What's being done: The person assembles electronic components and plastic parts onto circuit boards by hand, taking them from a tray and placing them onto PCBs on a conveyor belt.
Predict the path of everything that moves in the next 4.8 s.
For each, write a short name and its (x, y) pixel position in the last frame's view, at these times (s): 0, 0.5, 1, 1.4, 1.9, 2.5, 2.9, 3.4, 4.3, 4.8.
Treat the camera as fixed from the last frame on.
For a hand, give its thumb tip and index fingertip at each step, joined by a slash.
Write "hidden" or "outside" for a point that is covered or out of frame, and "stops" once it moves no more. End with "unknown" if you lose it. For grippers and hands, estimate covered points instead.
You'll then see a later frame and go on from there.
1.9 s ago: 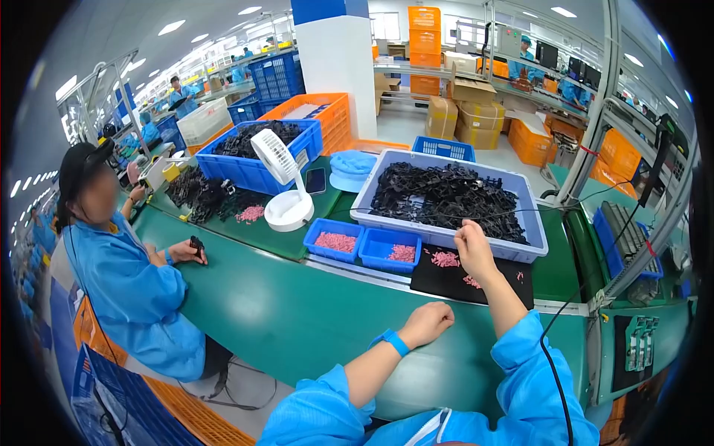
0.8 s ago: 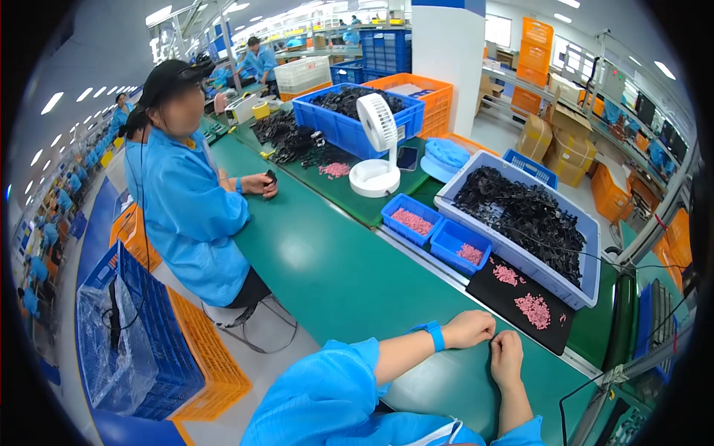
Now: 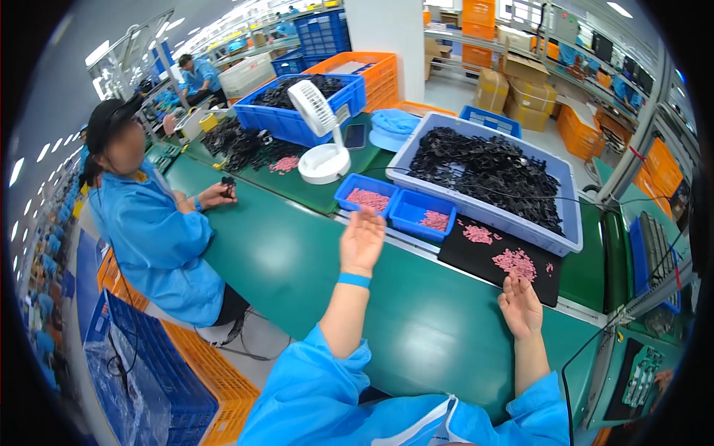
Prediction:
left hand: (356, 214)/(364, 211) (440, 269)/(438, 266) (441, 268)/(439, 266) (443, 265)/(441, 265) (396, 254)/(395, 254) (301, 251)/(303, 248) (418, 240)/(416, 234) (487, 284)/(484, 284) stops
right hand: (529, 285)/(526, 284) (494, 299)/(492, 301) (495, 299)/(494, 302) (496, 296)/(492, 299) (500, 282)/(498, 286) (512, 292)/(512, 290) (516, 292)/(516, 290) (503, 287)/(504, 289) (496, 289)/(496, 291) (494, 289)/(494, 289)

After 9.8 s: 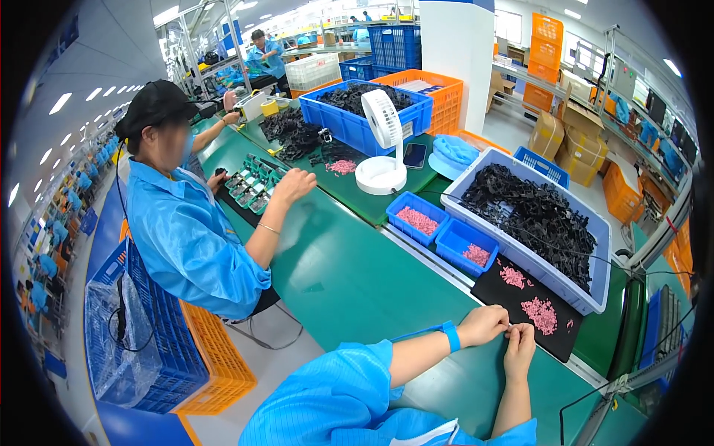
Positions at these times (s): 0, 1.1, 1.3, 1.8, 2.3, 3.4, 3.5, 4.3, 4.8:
left hand: (504, 326)/(501, 324) (361, 144)/(360, 142) (364, 138)/(363, 138) (496, 311)/(494, 308) (517, 337)/(515, 336) (515, 339)/(515, 339) (514, 339)/(514, 338) (505, 333)/(505, 332) (507, 333)/(507, 332)

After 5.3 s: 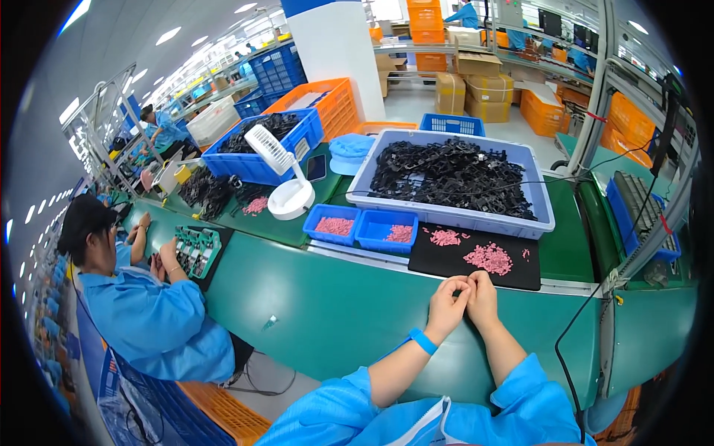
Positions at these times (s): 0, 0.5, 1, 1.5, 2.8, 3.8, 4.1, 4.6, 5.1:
left hand: (468, 290)/(467, 289) (468, 290)/(467, 288) (469, 289)/(468, 287) (464, 287)/(462, 284) (463, 315)/(461, 314) (469, 318)/(468, 317) (468, 310)/(465, 309) (365, 419)/(369, 417) (305, 280)/(303, 278)
right hand: (470, 281)/(471, 280) (471, 281)/(472, 281) (472, 279)/(473, 279) (476, 284)/(479, 283) (509, 336)/(509, 336) (514, 337)/(513, 339) (519, 317)/(518, 318) (520, 308)/(520, 309) (521, 333)/(520, 336)

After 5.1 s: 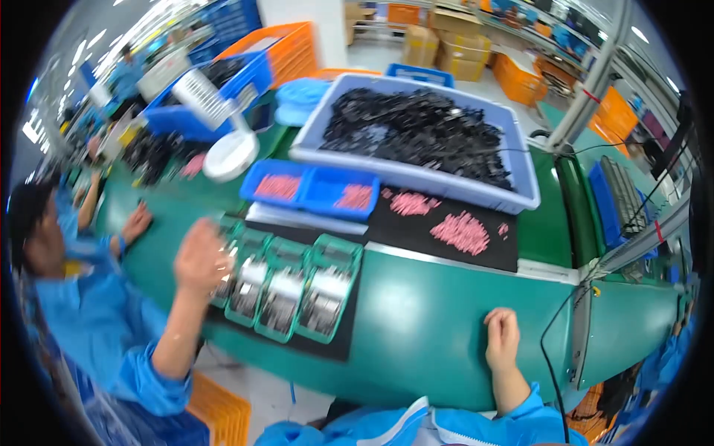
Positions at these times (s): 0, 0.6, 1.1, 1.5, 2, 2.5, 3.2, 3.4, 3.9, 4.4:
black tray with four green circuit-board housings: (279, 284) (279, 284) (279, 284) (279, 284) (287, 281) (376, 348) (402, 352) stops
left hand: (246, 253)/(245, 249) (316, 359)/(317, 357) (267, 366)/(267, 366) (200, 300)/(200, 298) (231, 279)/(232, 278) (348, 425)/(350, 421) (363, 443)/(375, 431) (346, 441)/(352, 435) (291, 442)/(293, 441) (421, 371)/(418, 368)
right hand: (496, 317)/(495, 321) (490, 307)/(490, 309) (493, 292)/(495, 292) (493, 293)/(495, 293) (382, 300)/(385, 297) (463, 282)/(464, 280) (455, 279)/(457, 275) (453, 280)/(456, 277) (461, 288)/(456, 282) (479, 283)/(477, 275)

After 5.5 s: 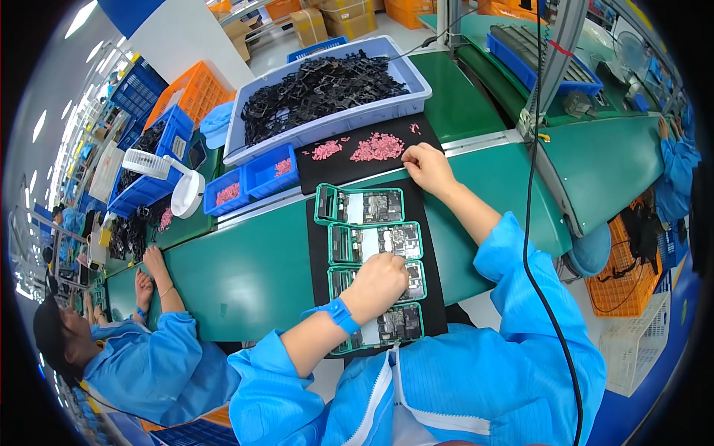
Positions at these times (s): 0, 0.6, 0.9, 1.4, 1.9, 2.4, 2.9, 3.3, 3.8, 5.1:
black tray with four green circuit-board housings: (373, 268) (373, 268) (373, 268) (373, 268) (373, 268) (373, 268) (378, 262) (400, 261) (535, 205) (596, 168)
left hand: (398, 281)/(396, 279) (300, 237)/(301, 238) (301, 236)/(301, 236) (307, 235)/(306, 235) (307, 235)/(307, 235) (305, 238)/(305, 237) (304, 236)/(304, 235) (299, 242)/(300, 242) (296, 241)/(298, 242) (288, 241)/(289, 243)
right hand: (406, 165)/(405, 161) (390, 158)/(390, 156) (404, 208)/(409, 206) (414, 305)/(413, 303) (415, 311)/(414, 306) (429, 266)/(424, 257) (423, 211)/(424, 203) (460, 230)/(464, 215) (589, 225)/(596, 220) (566, 200)/(604, 192)

